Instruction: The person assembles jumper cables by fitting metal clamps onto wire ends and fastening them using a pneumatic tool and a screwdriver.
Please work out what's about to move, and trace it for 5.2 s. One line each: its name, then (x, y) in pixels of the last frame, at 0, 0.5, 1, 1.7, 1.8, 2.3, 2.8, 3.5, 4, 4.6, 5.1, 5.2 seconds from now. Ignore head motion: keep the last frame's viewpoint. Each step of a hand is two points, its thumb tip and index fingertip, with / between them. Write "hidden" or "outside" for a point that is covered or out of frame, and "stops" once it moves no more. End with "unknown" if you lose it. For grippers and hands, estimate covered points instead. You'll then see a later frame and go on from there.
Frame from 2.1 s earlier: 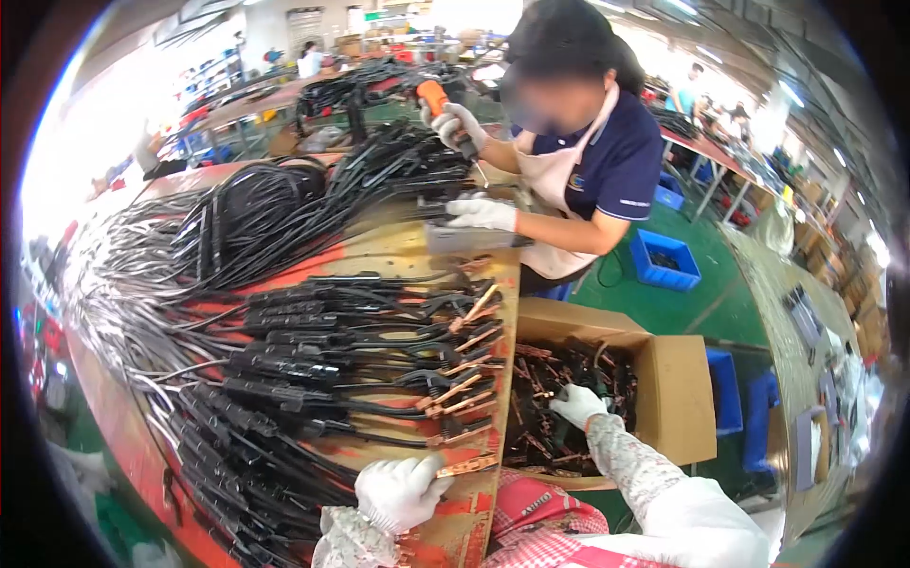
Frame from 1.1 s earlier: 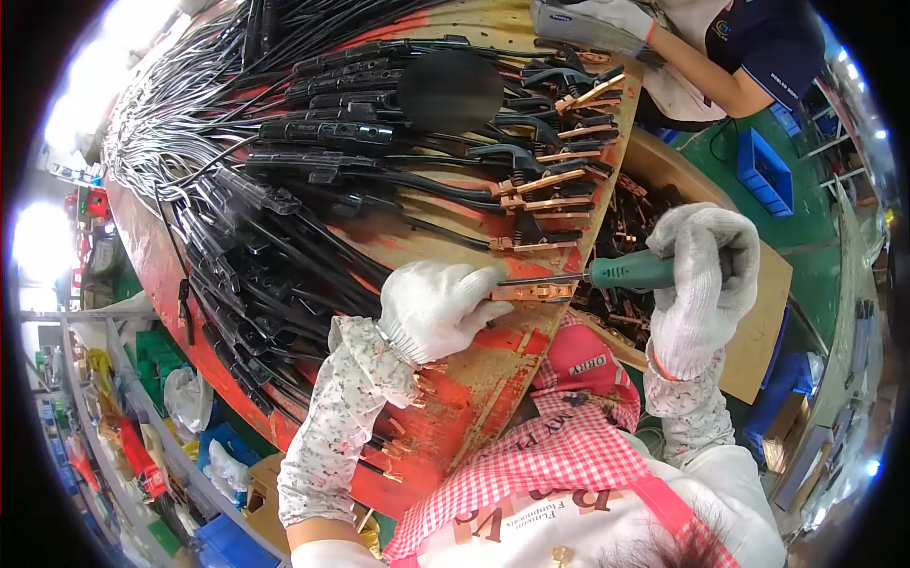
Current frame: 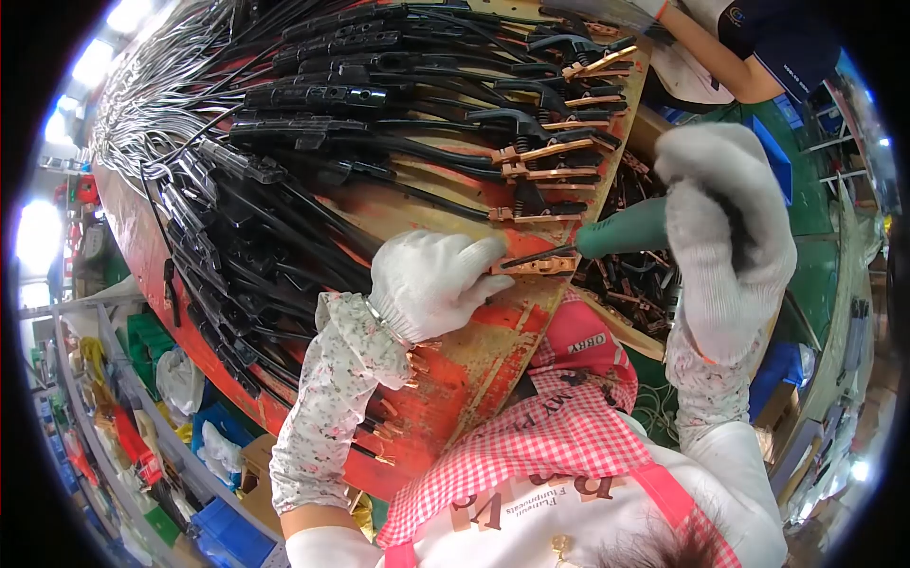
copper clamp with black lever: (537, 264) (536, 266) (536, 266) (519, 263) (491, 267) (499, 274) (485, 280) (479, 282) (480, 282) (520, 278) (482, 270) (482, 277)
black cable: (353, 237) (351, 238) (352, 244) (347, 225) (344, 224) (351, 203) (342, 212) (348, 219) (346, 224) (351, 200) (347, 212) (349, 218)
green-handled screwdriver: (619, 233) (573, 240) (608, 174) (615, 254) stops
left hand: (495, 284)/(495, 251) (495, 285)/(493, 250) (500, 284)/(491, 253) (471, 279)/(474, 258) (472, 278)/(469, 268) (476, 272)/(468, 287) (469, 281)/(453, 292) (460, 292)/(446, 279) (442, 297)/(451, 275) (456, 287)/(471, 242) (451, 299)/(458, 266) (454, 299)/(456, 272)
right hand: (664, 220)/(672, 138) (764, 96)/(595, 32) (702, 103)/(654, 41) (523, 280)/(529, 230) (494, 283)/(499, 244) (498, 287)/(496, 250) (490, 301)/(490, 258) (483, 294)/(483, 259) (484, 295)/(481, 261) (508, 239)/(521, 314) (487, 277)/(497, 278) (486, 292)/(507, 264)

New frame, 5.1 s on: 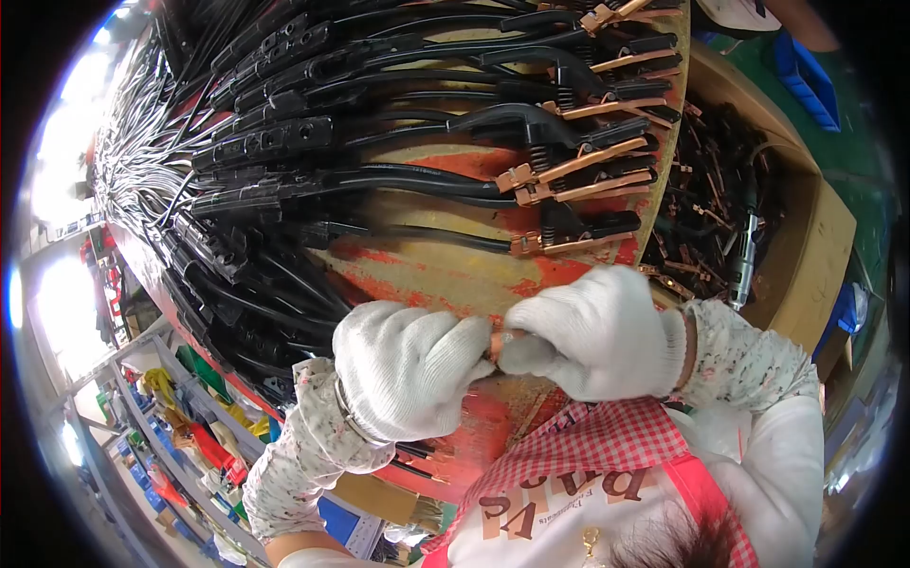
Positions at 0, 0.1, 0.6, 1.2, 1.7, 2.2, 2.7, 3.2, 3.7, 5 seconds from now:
copper clamp with black lever: (505, 341) (508, 339) (560, 325) (566, 336) (528, 332) (533, 320) (538, 319) (543, 337) (545, 353) (542, 443)
black cable: (330, 300) (336, 300) (338, 322) (340, 350) (344, 333) (348, 325) (355, 319) (351, 338) (325, 335) (305, 409)
silver pneumatic screwdriver: (748, 248) (748, 248) (753, 235) (852, 329) (781, 438) outside outside outside (750, 267) (807, 409)
left hand: (475, 369)/(475, 339) (479, 364)/(475, 341) (509, 354)/(496, 293) (518, 330)/(514, 290) (520, 324)/(486, 320) (520, 325)/(494, 316) (517, 328)/(501, 309) (521, 326)/(503, 307) (485, 341)/(478, 309) (528, 358)/(485, 269)
right hand: (509, 358)/(526, 342) (515, 355)/(538, 319) (736, 236)/(768, 220) (863, 287)/(844, 216) (600, 372)/(597, 278) (580, 552)/(627, 448) (507, 556)/(496, 498) (707, 426)/(706, 371) (750, 238)/(761, 226) (593, 354)/(574, 303)

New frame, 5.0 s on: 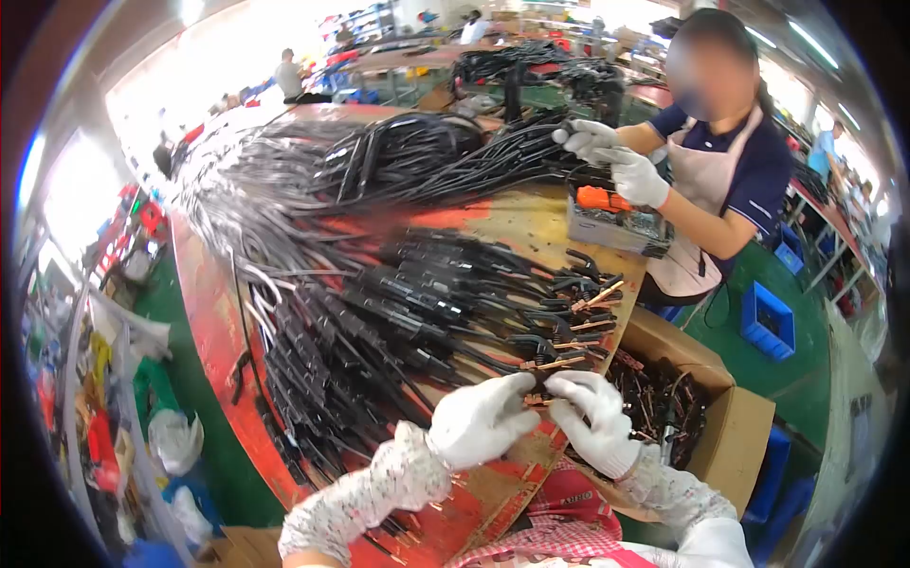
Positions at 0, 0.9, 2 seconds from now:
left hand: (524, 420)/(516, 380) (386, 399)/(386, 399) (398, 365)/(392, 373)
right hand: (552, 416)/(549, 386) (585, 448)/(550, 391) (262, 529)/(219, 494)

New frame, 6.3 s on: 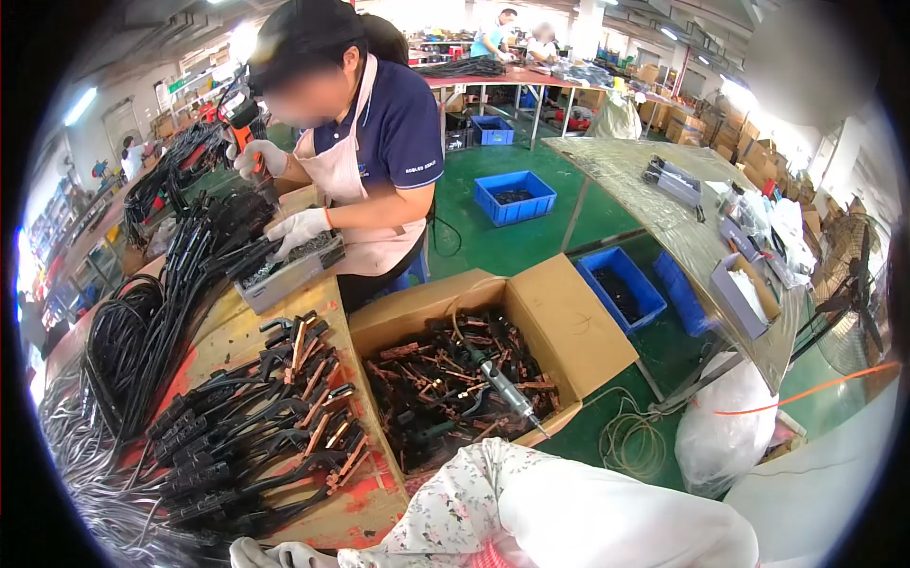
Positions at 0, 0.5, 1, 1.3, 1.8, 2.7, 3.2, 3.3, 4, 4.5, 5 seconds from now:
white work glove with orange cuff: (277, 555) (277, 555) (266, 537) (305, 526) (306, 520) (300, 528) (309, 518) (312, 506) (266, 518) (294, 528) (311, 523)

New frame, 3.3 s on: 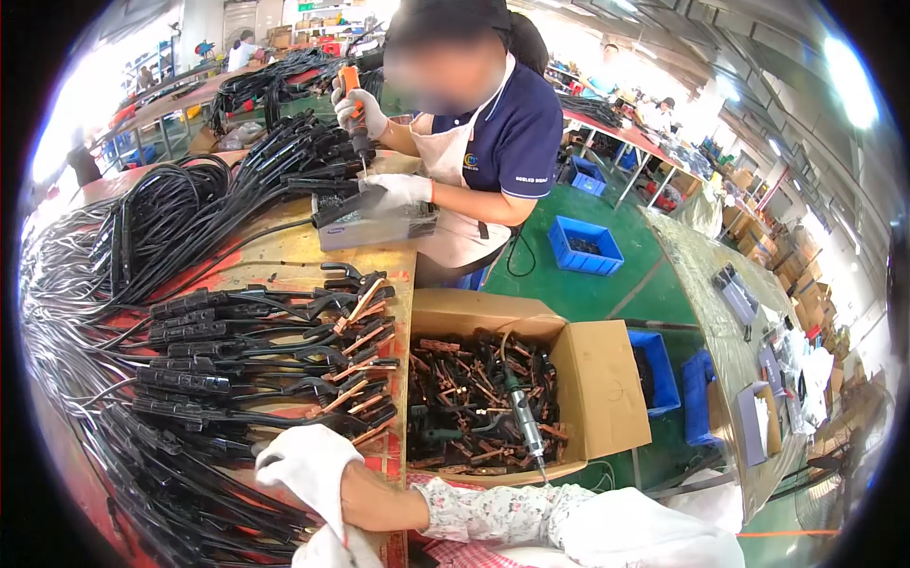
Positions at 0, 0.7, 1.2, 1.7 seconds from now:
white work glove with orange cuff: (313, 466) (265, 466) (287, 486) (310, 487)
left hand: (350, 534)/(323, 516) (352, 507)/(333, 505) (385, 526)/(371, 539) (412, 537)/(404, 546)
right hand: (269, 481)/(266, 466) (260, 473)/(216, 452) (277, 471)/(237, 440) (285, 415)/(241, 431)

